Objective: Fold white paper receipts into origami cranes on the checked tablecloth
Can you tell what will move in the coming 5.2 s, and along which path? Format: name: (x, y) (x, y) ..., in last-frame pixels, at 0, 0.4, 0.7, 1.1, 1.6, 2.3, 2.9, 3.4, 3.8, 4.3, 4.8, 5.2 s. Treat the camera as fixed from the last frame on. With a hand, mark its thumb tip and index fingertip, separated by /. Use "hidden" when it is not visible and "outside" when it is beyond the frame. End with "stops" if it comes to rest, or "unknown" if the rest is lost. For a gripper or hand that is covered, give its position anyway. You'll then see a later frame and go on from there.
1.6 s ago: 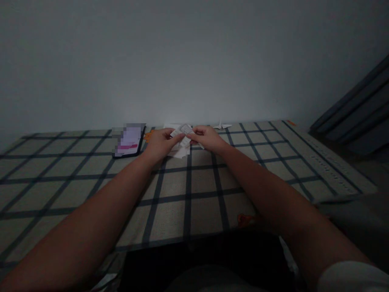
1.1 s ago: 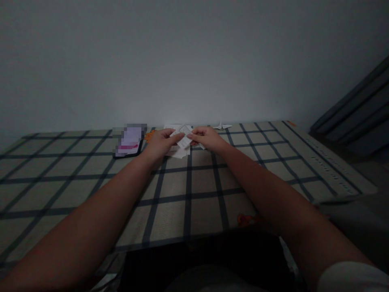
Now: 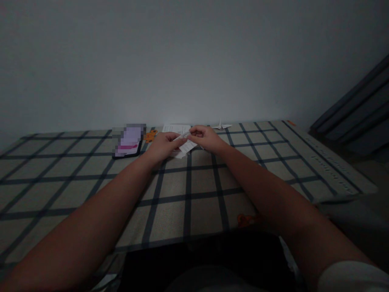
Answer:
partly folded white paper receipt: (186, 142) (187, 142) (188, 144) (189, 144) (188, 142) (186, 136) stops
left hand: (187, 139)/(185, 144) (186, 137)/(186, 143) (187, 137)/(186, 143) (188, 139)/(188, 144) (188, 141)/(187, 143) (188, 140)/(184, 144) (187, 141)/(184, 144) (186, 141)/(183, 146) (183, 141)/(183, 143) (181, 131)/(180, 139) (178, 130)/(179, 137) (180, 131)/(184, 136)
right hand: (187, 138)/(188, 136) (188, 136)/(189, 136) (188, 136)/(189, 136) (188, 134)/(189, 136) (187, 136)/(189, 136) (187, 138)/(189, 137) (188, 137)/(187, 137) (188, 137)/(193, 138) (188, 136)/(190, 136) (188, 138)/(185, 128) stops

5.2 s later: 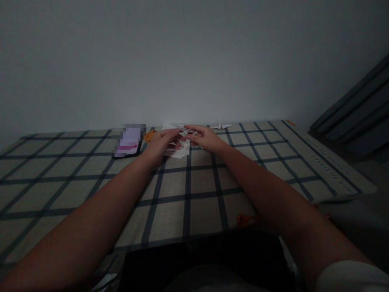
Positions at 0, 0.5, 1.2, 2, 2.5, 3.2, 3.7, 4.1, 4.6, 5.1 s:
partly folded white paper receipt: (186, 134) (186, 132) (186, 133) (184, 132) (182, 133) (182, 134) (183, 139) (185, 138) (184, 141) (186, 144)
left hand: (180, 130)/(183, 136) (181, 129)/(183, 138) (183, 131)/(184, 138) (184, 135)/(185, 138) (182, 138)/(183, 140) (181, 142)/(182, 143) (186, 139)/(183, 144) (188, 141)/(186, 146) (190, 142)/(186, 131) (188, 144)/(190, 133)
right hand: (185, 138)/(182, 128) (186, 137)/(183, 128) (187, 133)/(183, 128) (188, 132)/(183, 128) (186, 139)/(183, 127) (185, 145)/(182, 130) (187, 138)/(182, 133) (189, 137)/(190, 137) (190, 142)/(186, 139) (188, 139)/(184, 136)

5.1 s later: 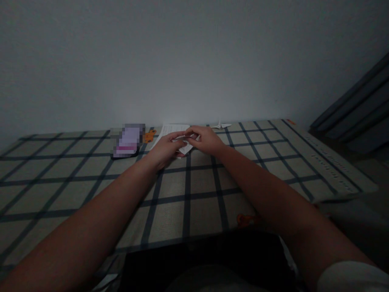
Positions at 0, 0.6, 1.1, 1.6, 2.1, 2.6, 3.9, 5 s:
partly folded white paper receipt: (185, 144) (179, 140) (179, 137) (182, 137) (183, 138) (183, 139) (183, 137) (183, 135)
left hand: (188, 144)/(190, 133) (182, 141)/(186, 136) (184, 142)/(185, 136) (188, 143)/(187, 138) (189, 144)/(189, 136) (187, 141)/(184, 127) (187, 141)/(181, 125) (181, 133)/(170, 118)
right hand: (187, 139)/(184, 136) (187, 139)/(181, 134) (186, 139)/(181, 133) (185, 138)/(181, 132) (184, 137)/(182, 134) (184, 138)/(180, 136) (184, 137)/(181, 130) (181, 140)/(186, 147)

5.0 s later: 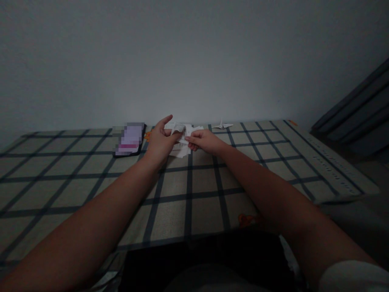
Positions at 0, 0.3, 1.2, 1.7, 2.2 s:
partly folded white paper receipt: (185, 135) (185, 135) (186, 141) (188, 146) (185, 149)
left hand: (184, 132)/(173, 117) (183, 132)/(172, 117) (191, 139)/(191, 135) (190, 134)/(188, 134) (188, 135)/(185, 137)
right hand: (184, 139)/(188, 146) (184, 143)/(189, 148) (189, 134)/(190, 136) (188, 138)/(190, 141) (186, 140)/(187, 143)

